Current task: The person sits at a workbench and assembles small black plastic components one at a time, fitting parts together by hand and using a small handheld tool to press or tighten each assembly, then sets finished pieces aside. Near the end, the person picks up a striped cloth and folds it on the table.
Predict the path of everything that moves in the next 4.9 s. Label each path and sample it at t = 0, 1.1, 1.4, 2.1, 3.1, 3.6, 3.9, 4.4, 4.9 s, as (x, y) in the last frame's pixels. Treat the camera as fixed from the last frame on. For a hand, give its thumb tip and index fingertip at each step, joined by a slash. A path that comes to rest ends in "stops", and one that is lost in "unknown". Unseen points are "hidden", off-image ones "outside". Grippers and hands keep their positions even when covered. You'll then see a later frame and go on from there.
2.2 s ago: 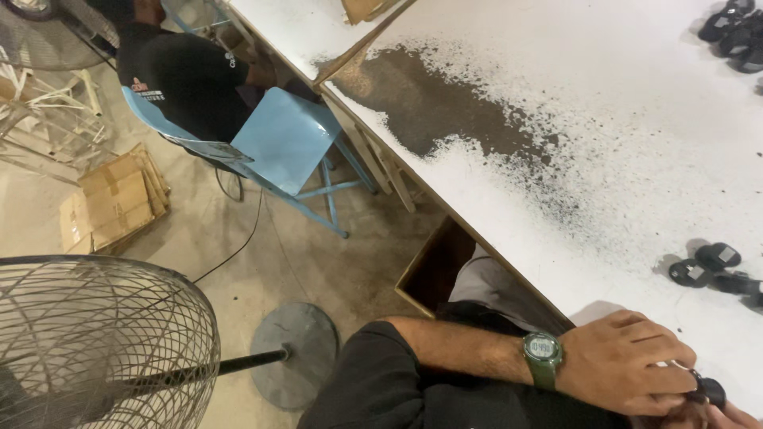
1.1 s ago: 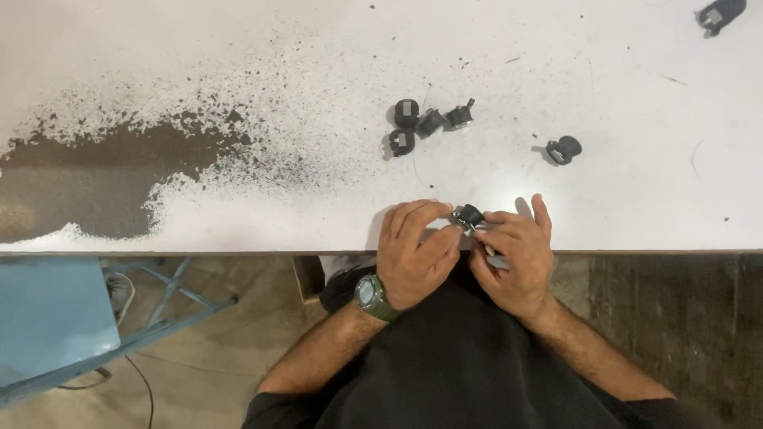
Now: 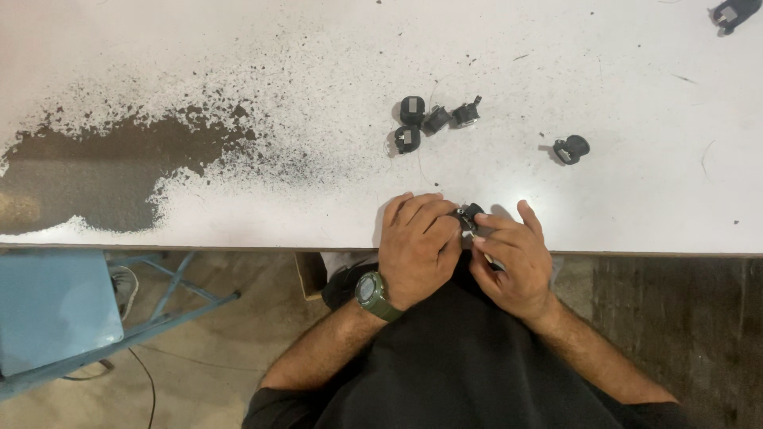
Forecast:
small thread snips with cream handle: (484, 251) (486, 247) (486, 235) (496, 205) (488, 202) (485, 207) (488, 200) (493, 255) (546, 194)
small black plastic bobbin component: (471, 217) (470, 215) (471, 213) (482, 233) (471, 220) (469, 224) (470, 222) (475, 227) (531, 174)
left hand: (455, 231)/(455, 227) (450, 234)/(456, 226) (448, 229)/(449, 214) (460, 242)/(466, 227) (447, 230)/(447, 221) (451, 221)/(448, 213) (445, 229)/(442, 224) (462, 239)/(453, 235) (439, 198)/(426, 180)
right hand: (476, 243)/(482, 243) (477, 237)/(480, 235) (484, 235)/(485, 229) (476, 247)/(489, 219) (468, 236)/(480, 211) (468, 240)/(477, 215) (470, 240)/(481, 214) (480, 244)/(487, 240) (541, 198)/(549, 190)

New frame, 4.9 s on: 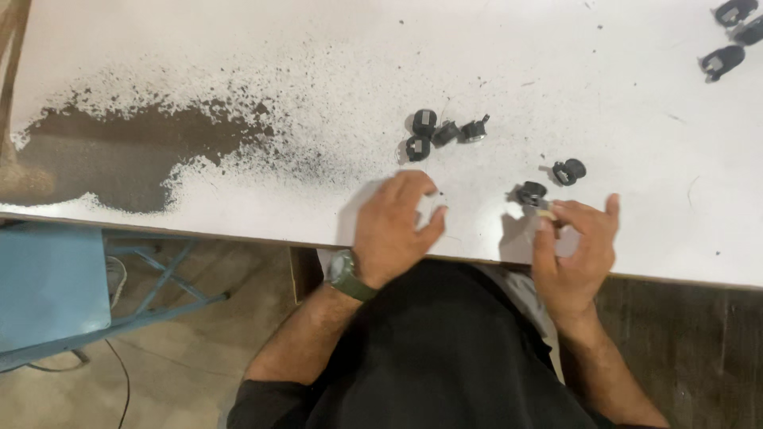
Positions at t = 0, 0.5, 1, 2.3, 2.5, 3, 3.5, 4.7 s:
small thread snips with cream handle: (545, 213) (512, 212) (498, 218) (487, 264) (487, 265) (483, 257) (497, 210) (495, 240)
small black plastic bobbin component: (532, 193) (565, 177) stops
small black plastic bobbin component: (417, 148) (455, 196) (479, 233) (475, 232) (475, 231) (474, 228) (478, 227) (475, 233)
left hand: (443, 208)/(432, 191) (445, 203)/(453, 185) (462, 247)/(468, 238) (461, 243)/(461, 236) (460, 242)/(458, 237) (457, 243)/(457, 236) (459, 234)/(468, 210) (457, 239)/(450, 235)
right hand: (540, 217)/(548, 209) (509, 234)/(503, 220) (475, 251)/(488, 227) (479, 259)/(485, 254) (479, 262)/(486, 257) (479, 256)/(479, 250) (477, 244)/(487, 218) (484, 254)/(492, 246)

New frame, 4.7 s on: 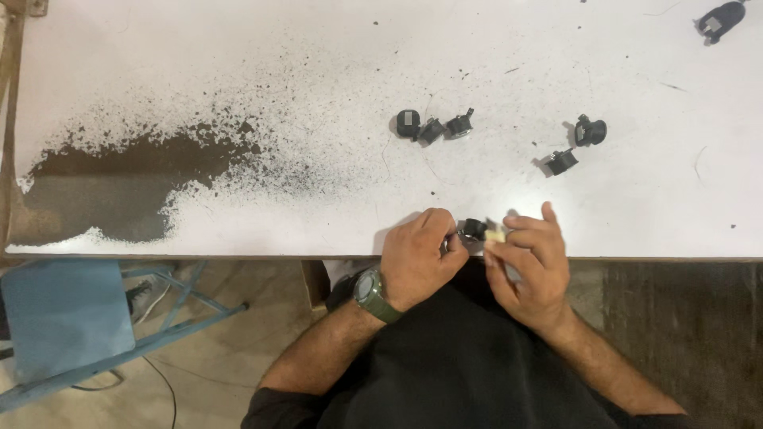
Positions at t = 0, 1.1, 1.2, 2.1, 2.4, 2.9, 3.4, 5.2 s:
small thread snips with cream handle: (494, 235) (509, 171) (455, 215) (440, 171) (435, 158) (436, 161) (416, 169) hidden
small black plastic bobbin component: (473, 229) (538, 155) stops
left hand: (455, 237)/(447, 235) (414, 278)/(409, 275) (382, 280)/(381, 276) (209, 215)/(171, 204) (245, 193)/(234, 193) (241, 192)/(236, 195) (236, 192)/(228, 194) (418, 177)/(420, 141)
right hand: (484, 250)/(490, 242) (490, 179)/(490, 167) (440, 205)/(437, 196) (416, 165)/(409, 160) (425, 173)/(413, 173) (429, 179)/(414, 185) (429, 188)/(416, 176) unknown

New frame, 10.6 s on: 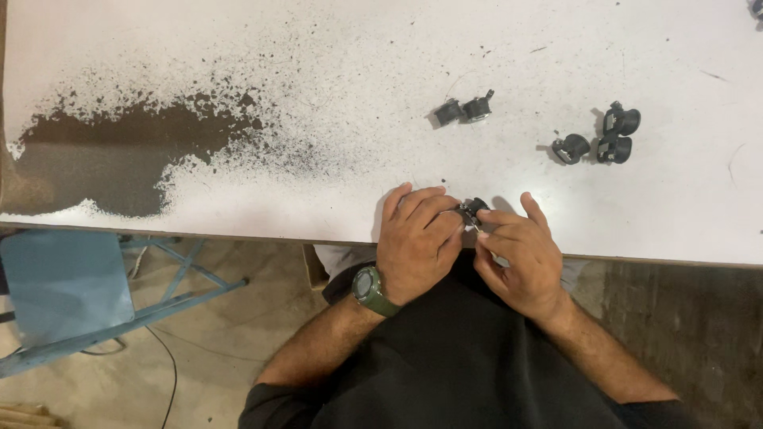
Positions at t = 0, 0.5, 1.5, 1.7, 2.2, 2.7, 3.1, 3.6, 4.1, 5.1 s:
small thread snips with cream handle: (483, 235) (481, 233) (489, 198) (498, 193) (492, 245) (557, 185) (496, 195) (498, 181) (499, 189) (493, 241)
small black plastic bobbin component: (473, 211) (472, 208) (471, 216) (473, 214) (477, 216) (553, 154) stops
small black plastic bobbin component: (447, 112) (447, 112) (447, 112) (447, 112) (447, 112) (447, 112) (460, 184) (476, 201) (482, 207) (477, 209)
left hand: (458, 227)/(456, 223) (454, 228)/(451, 219) (448, 219)/(446, 210) (452, 221)/(446, 213) (459, 227)/(452, 220) (447, 155)/(427, 109) (459, 197)/(445, 180) (451, 226)/(461, 202) (463, 219)/(469, 204) (464, 225)/(464, 221)
right hand: (478, 240)/(486, 240) (485, 234)/(481, 227) (471, 232)/(482, 210) (478, 232)/(489, 213) (478, 238)/(485, 234) (548, 198)/(549, 193) (499, 228)/(488, 208) (474, 220)/(489, 192) (476, 223)/(490, 198) (482, 236)/(487, 227)

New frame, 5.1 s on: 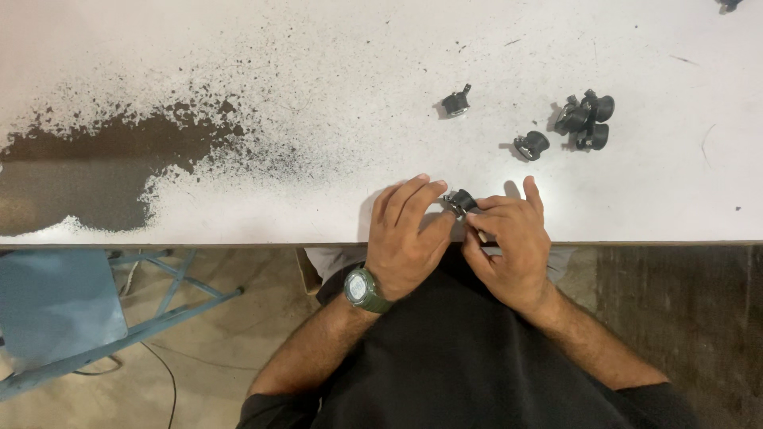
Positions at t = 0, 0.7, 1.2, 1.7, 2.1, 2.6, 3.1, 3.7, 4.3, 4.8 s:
small thread snips with cream handle: (479, 234) (475, 237) (478, 237) (485, 181) (477, 191) (481, 196) (481, 196) (482, 248) (492, 204) (508, 122)
small black plastic bobbin component: (460, 203) (459, 204) (461, 203) (466, 201) (464, 215) (464, 217) (466, 217) (467, 217) (486, 182) hidden
small black plastic bobbin component: (455, 102) (455, 102) (455, 102) (455, 102) (455, 102) (455, 102) (455, 102) (455, 102) (455, 102) (518, 76)
left hand: (449, 220)/(449, 215) (445, 215)/(443, 213) (441, 221)/(447, 211) (447, 206)/(468, 180) (439, 223)/(444, 213) (438, 226)/(441, 222) (444, 222)/(441, 215) (453, 231)/(445, 226) (443, 227)/(441, 222) (370, 245)/(368, 241)
right hand: (469, 229)/(472, 220) (468, 232)/(471, 231) (469, 229)/(466, 225) (468, 219)/(477, 190) (465, 231)/(471, 205) (465, 234)/(474, 207) (465, 233)/(474, 207) (472, 242)/(477, 235) (491, 210)/(492, 198) (520, 119)/(529, 116)

